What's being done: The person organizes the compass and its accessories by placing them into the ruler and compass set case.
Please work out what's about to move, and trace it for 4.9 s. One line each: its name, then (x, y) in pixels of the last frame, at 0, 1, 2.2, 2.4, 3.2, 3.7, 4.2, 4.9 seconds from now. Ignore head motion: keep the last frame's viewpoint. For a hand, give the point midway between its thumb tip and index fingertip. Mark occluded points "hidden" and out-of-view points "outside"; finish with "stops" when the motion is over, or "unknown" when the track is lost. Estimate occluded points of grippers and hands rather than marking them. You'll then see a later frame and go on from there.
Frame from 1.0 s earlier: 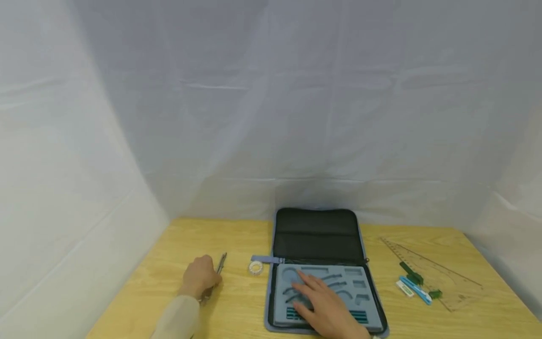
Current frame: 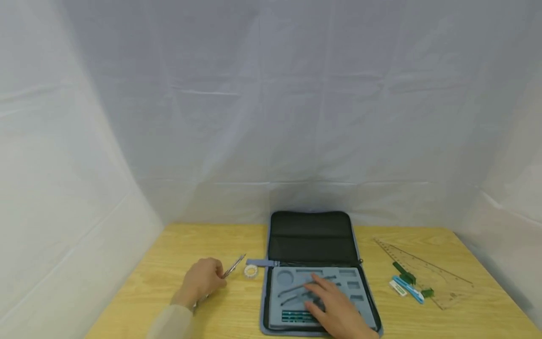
silver metal compass: (223, 277) (265, 285) (296, 306) (296, 303) (303, 312) (300, 312) (300, 311) (293, 298)
left hand: (218, 278) (253, 280) (282, 287) (278, 281) (289, 290) stops
right hand: (295, 291) (314, 283) (324, 286) stops

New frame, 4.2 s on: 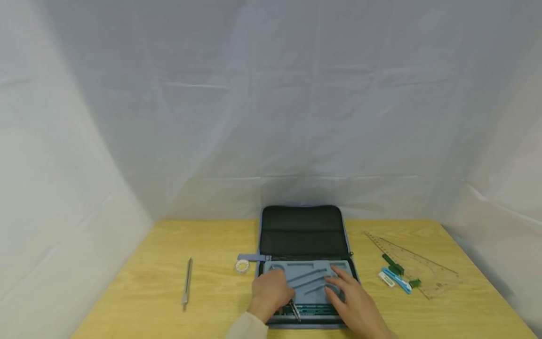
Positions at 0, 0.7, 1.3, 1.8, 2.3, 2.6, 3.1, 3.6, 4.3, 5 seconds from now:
silver metal compass: (291, 304) (285, 292) (281, 288) (291, 287) (303, 288) (305, 288) (303, 286) stops
left hand: (280, 287) (277, 284) (273, 288) (284, 284) (293, 283) (294, 285) (290, 277) (276, 292) (281, 303) (281, 299)
right hand: (314, 280) (316, 281) (320, 282) (327, 282) (332, 281) (333, 283) (331, 283) (313, 285) (310, 287) (306, 285)

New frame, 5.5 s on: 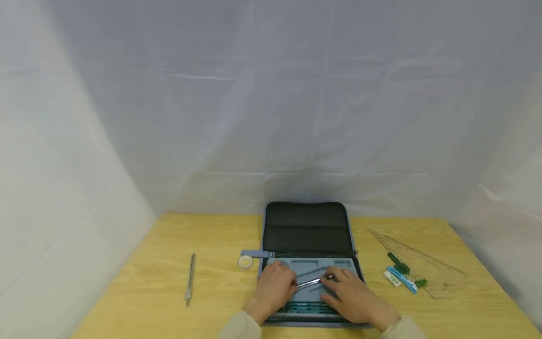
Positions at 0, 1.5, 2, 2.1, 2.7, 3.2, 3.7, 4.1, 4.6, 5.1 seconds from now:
silver metal compass: (307, 283) (302, 285) (296, 282) stops
left hand: (289, 282) (289, 284) (290, 282) (290, 281) (276, 297) (277, 301) (278, 297) (274, 276) (256, 268) (232, 268)
right hand: (312, 283) (311, 284) (313, 283) (313, 283) (312, 287) (308, 288) (307, 283) (310, 273) (300, 270) (282, 273)

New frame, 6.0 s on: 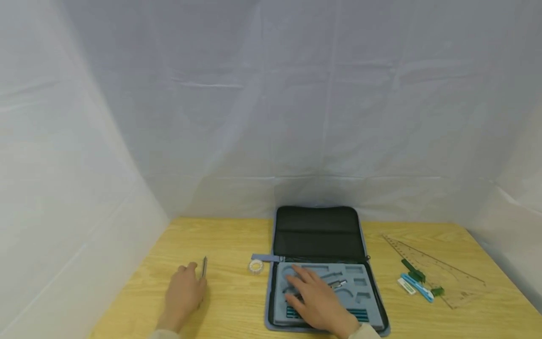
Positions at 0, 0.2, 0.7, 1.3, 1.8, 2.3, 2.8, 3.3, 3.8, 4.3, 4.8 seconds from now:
slim silver metal compass: (203, 279) (203, 279) (202, 282) (203, 281) (202, 281) (205, 275) (203, 277) (205, 284) (204, 285) (221, 277) (275, 268)
left hand: (195, 269) (193, 271) (196, 279) (197, 270) (198, 273) (196, 270) (193, 275) (191, 281) (193, 286) (217, 277) (261, 268)

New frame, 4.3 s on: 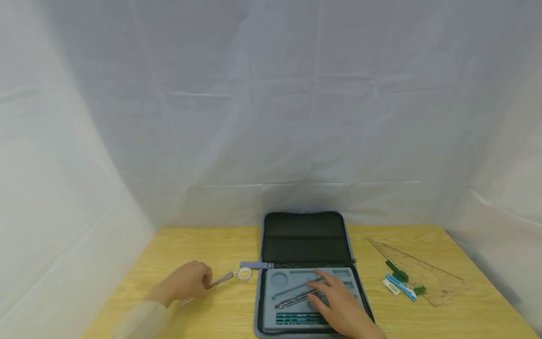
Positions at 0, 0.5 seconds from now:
slim silver metal compass: (209, 286) (263, 275)
left hand: (205, 287) (250, 275)
right hand: (300, 287) (315, 282)

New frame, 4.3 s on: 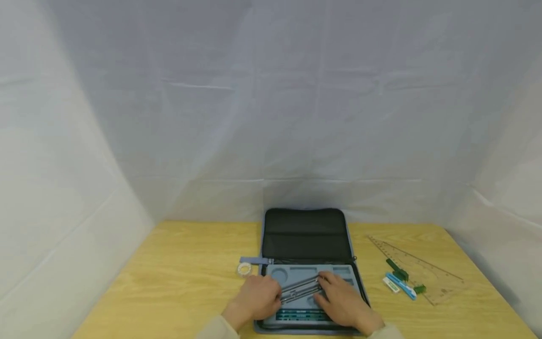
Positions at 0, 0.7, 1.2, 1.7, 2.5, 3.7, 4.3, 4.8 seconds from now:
small white tape roll: (245, 268) (245, 268) (245, 268) (245, 268) (244, 268) (247, 264) (269, 264) (279, 271)
left hand: (268, 297) (252, 264) (238, 267) (226, 269) (237, 268) (242, 262) (264, 262) (274, 268)
right hand: (306, 284) (310, 273) (300, 272) (286, 273) (277, 276) (282, 274) (297, 273) unknown

